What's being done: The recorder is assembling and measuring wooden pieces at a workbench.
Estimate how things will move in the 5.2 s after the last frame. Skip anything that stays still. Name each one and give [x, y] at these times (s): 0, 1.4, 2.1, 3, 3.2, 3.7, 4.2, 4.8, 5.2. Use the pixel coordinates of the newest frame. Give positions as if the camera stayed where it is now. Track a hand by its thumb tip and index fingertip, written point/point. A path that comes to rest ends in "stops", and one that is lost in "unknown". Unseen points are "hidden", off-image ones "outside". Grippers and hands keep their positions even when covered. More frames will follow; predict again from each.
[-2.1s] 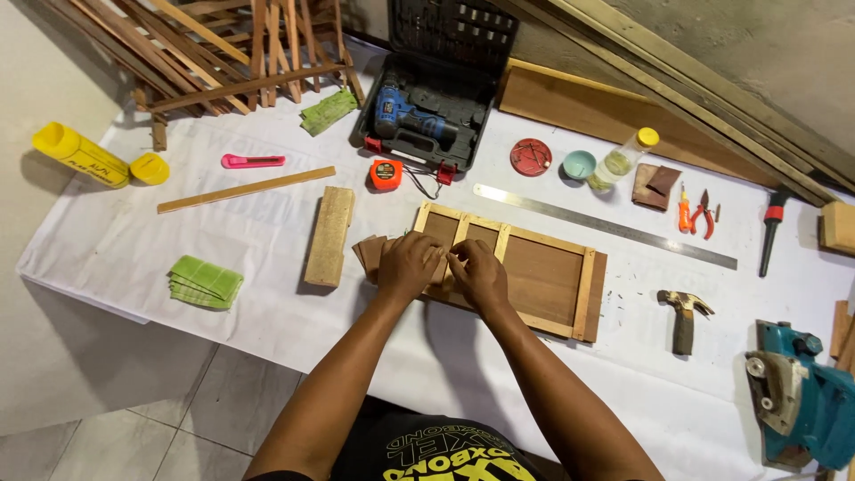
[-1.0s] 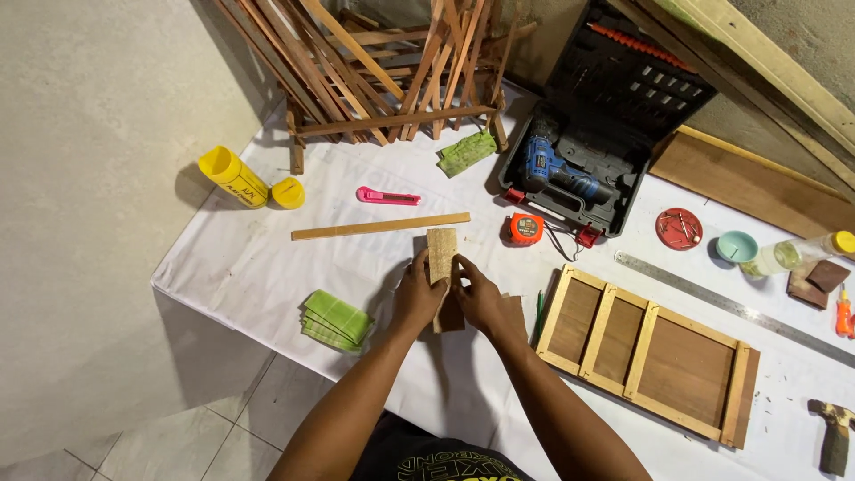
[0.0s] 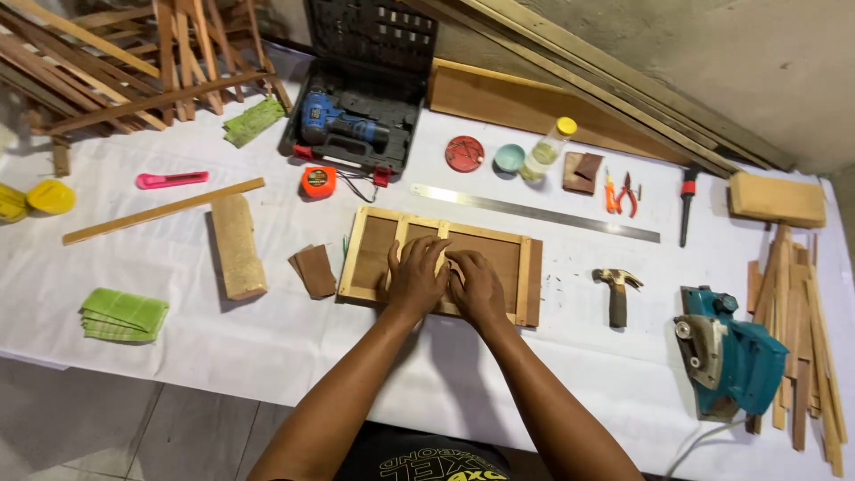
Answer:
long pale wooden slat: [826, 347] [826, 347] [826, 347] outside [847, 371] outside outside outside outside
long tan wooden slat: hidden hidden hidden [793, 330] [794, 346] [787, 371] [806, 370] [798, 370] [805, 373]
reddish-brown wooden slat: hidden hidden hidden hidden hidden hidden hidden [838, 339] outside
left hand: [447, 266]/[447, 239] [712, 325]/[731, 300] [792, 346]/[796, 320] [742, 349]/[744, 319] [740, 334]/[738, 309] [750, 344]/[744, 336] [777, 363]/[770, 325] [760, 354]/[758, 323] [773, 353]/[763, 317]
right hand: [450, 272]/[449, 253] [726, 326]/[731, 310] [786, 347]/[795, 332] [764, 358]/[773, 337] [771, 349]/[773, 331] [765, 352]/[778, 337] [777, 359]/[795, 339] [773, 358]/[779, 352] [778, 343]/[777, 335]

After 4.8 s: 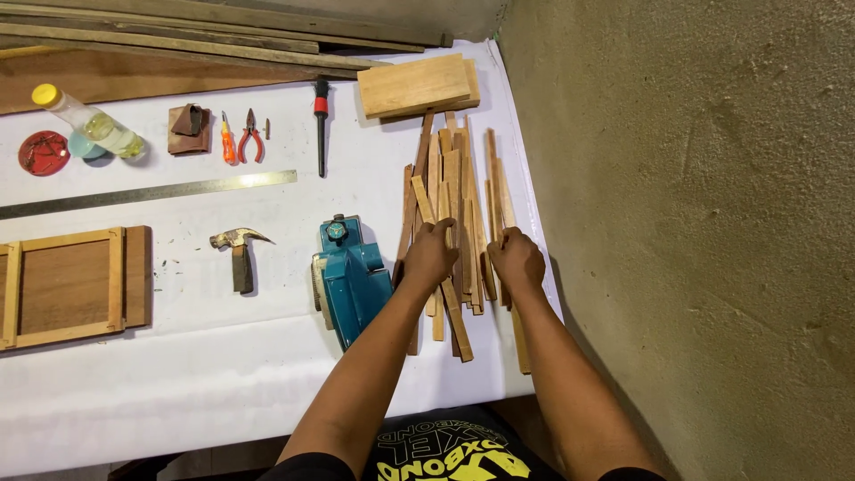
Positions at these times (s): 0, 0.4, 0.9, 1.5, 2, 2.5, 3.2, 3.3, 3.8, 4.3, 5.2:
short pale wooden strip: hidden hidden [457, 213] [476, 225] [471, 223] [471, 220] [408, 202] [387, 208] [292, 237] [218, 256] [48, 288]
long tan wooden slat: [442, 267] [442, 270] [441, 295] [441, 295] [441, 295] [441, 295] [441, 295] [441, 295] [441, 295] [441, 295] hidden
left hand: [454, 252]/[449, 219] [461, 247]/[452, 211] [454, 245]/[441, 211] [471, 229]/[459, 212] [472, 219]/[465, 204] [465, 228]/[464, 212] [406, 215]/[389, 182] [382, 222]/[369, 192] [279, 255]/[270, 223] [191, 276]/[188, 246] [13, 311]/[2, 282]
right hand: [492, 246]/[505, 235] [471, 233]/[482, 222] [458, 244]/[471, 219] [481, 224]/[481, 209] [480, 215]/[472, 211] [478, 220]/[479, 220] [413, 211]/[413, 202] [389, 217]/[389, 206] [283, 251]/[287, 236] [198, 275]/[204, 257] [7, 309]/[21, 293]

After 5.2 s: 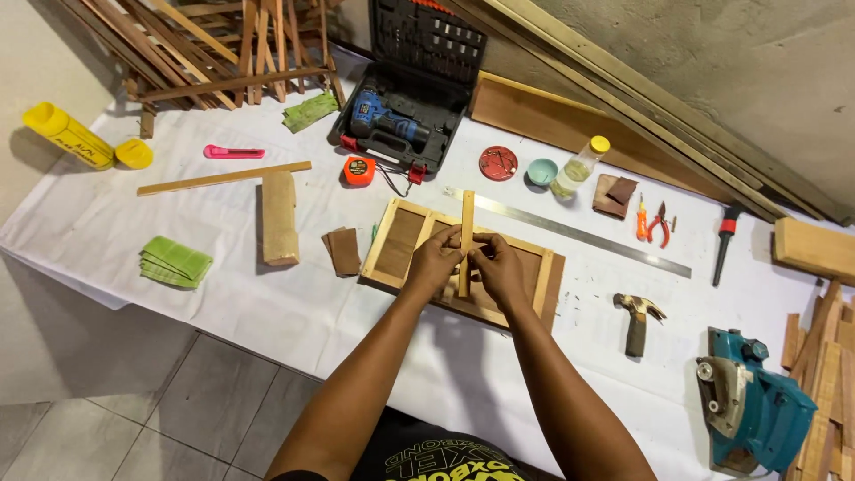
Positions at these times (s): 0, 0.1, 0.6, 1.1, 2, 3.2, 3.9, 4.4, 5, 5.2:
short pale wooden strip: [466, 243] [446, 239] [326, 210] [286, 207] stops
brown folded sandpaper: [342, 251] [342, 251] [342, 251] [342, 251] [334, 229] [338, 210] [332, 213] [318, 210] [251, 186] [254, 184]
left hand: [464, 251]/[460, 226] [445, 245]/[441, 221] [319, 216]/[318, 196] [284, 215]/[281, 198] [344, 224]/[339, 222] [338, 203]/[331, 194] [343, 207]/[327, 190] [331, 205]/[335, 200] [267, 211]/[271, 200] [267, 203]/[266, 190]
right hand: [470, 250]/[473, 242] [450, 245]/[453, 236] [330, 216]/[334, 207] [287, 208]/[294, 206] [346, 222]/[351, 214] [374, 196]/[378, 186] [364, 198]/[367, 188] [347, 206]/[352, 193] [282, 202]/[276, 195] [294, 204]/[294, 191]

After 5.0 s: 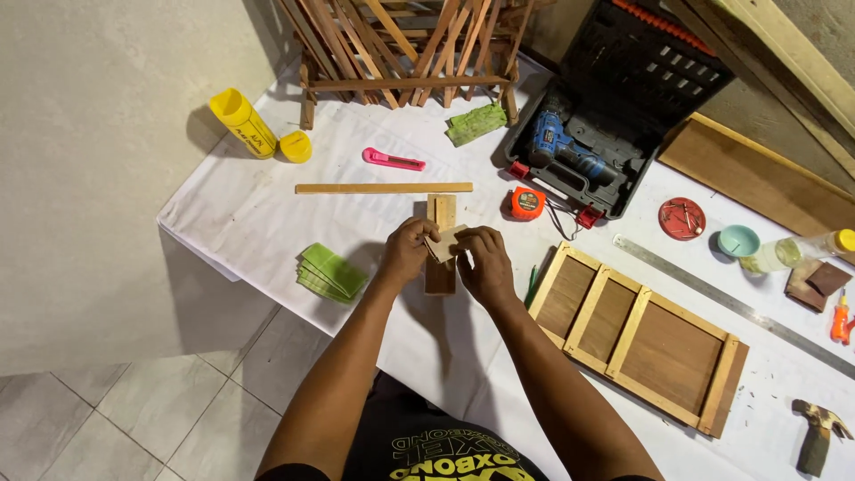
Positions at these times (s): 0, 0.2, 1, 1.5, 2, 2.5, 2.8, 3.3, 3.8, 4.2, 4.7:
brown folded sandpaper: [448, 243] [443, 236] [439, 255] [439, 244] [440, 240] [438, 233] [436, 208] [434, 269] [436, 208] [432, 250] [430, 240]
left hand: [424, 247]/[435, 238] [429, 241]/[431, 226] [432, 270]/[434, 239] [442, 283]/[430, 217] [440, 282]/[431, 220] [440, 268]/[432, 232] [440, 243]/[435, 204] [437, 314]/[430, 271] [441, 249]/[431, 211] [434, 293]/[425, 255] [435, 281]/[425, 244]
right hand: [459, 253]/[458, 246] [460, 248]/[462, 233] [454, 264]/[439, 245] [449, 264]/[438, 236] [446, 263]/[434, 231] [448, 263]/[438, 235] [446, 232]/[438, 214] [457, 306]/[440, 271] [442, 244]/[441, 209] [444, 285]/[437, 251] [442, 283]/[433, 238]

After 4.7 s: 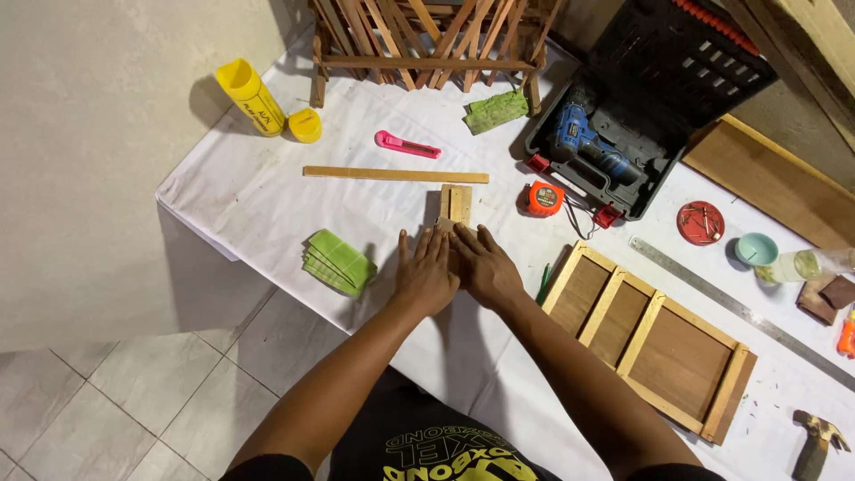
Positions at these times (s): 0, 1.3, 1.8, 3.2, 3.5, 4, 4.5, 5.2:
brown folded sandpaper: [449, 232] [453, 200] [447, 271] [442, 267] [450, 228] [451, 213] [440, 269] [452, 198]
left hand: [449, 274]/[440, 235] [453, 241]/[446, 203] [455, 323]/[441, 276] [444, 316]/[435, 274] [451, 272]/[442, 230] [451, 261]/[444, 217] [444, 319]/[435, 274] [454, 243]/[445, 200]
right hand: [457, 277]/[451, 230] [459, 235]/[452, 205] [467, 317]/[452, 276] [467, 309]/[446, 272] [460, 261]/[453, 226] [463, 250]/[453, 214] [470, 306]/[445, 272] [460, 237]/[455, 199]

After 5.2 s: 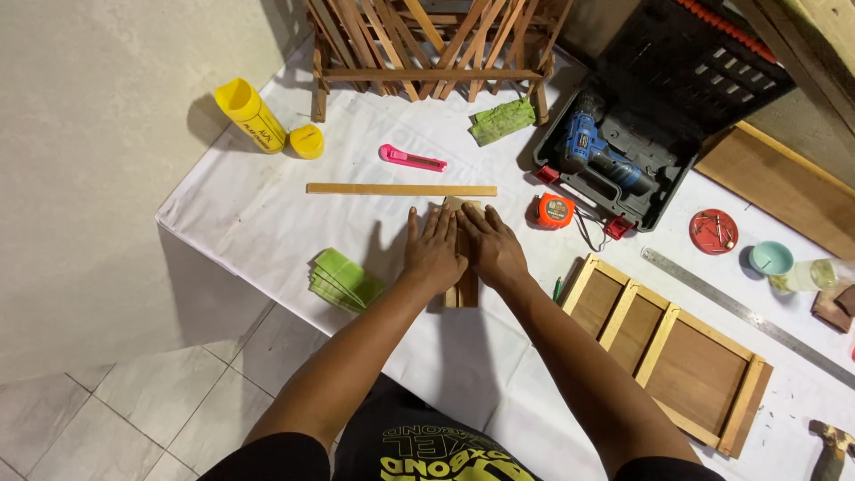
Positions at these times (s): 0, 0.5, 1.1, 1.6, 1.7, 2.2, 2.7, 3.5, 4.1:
short pale wooden strip: [464, 257] [464, 257] [465, 263] [471, 245] [470, 241] [473, 249] [469, 239] stops
brown folded sandpaper: [457, 211] [449, 274] [463, 280] [457, 264] [460, 255] [464, 226] [502, 261] [527, 269] [531, 266]
left hand: [460, 257]/[450, 212] [454, 312]/[442, 272] [449, 282]/[444, 255] [446, 280]/[443, 239] [446, 278]/[455, 236] [453, 278]/[462, 253] [495, 290]/[505, 242] [514, 258]/[509, 236] [526, 276]/[523, 270]
right hand: [467, 251]/[460, 212] [467, 305]/[453, 280] [477, 314]/[466, 282] [472, 296]/[457, 269] [470, 286]/[455, 260] [471, 256]/[464, 235] [508, 257]/[506, 237] [551, 287]/[548, 266] [542, 276]/[538, 265]

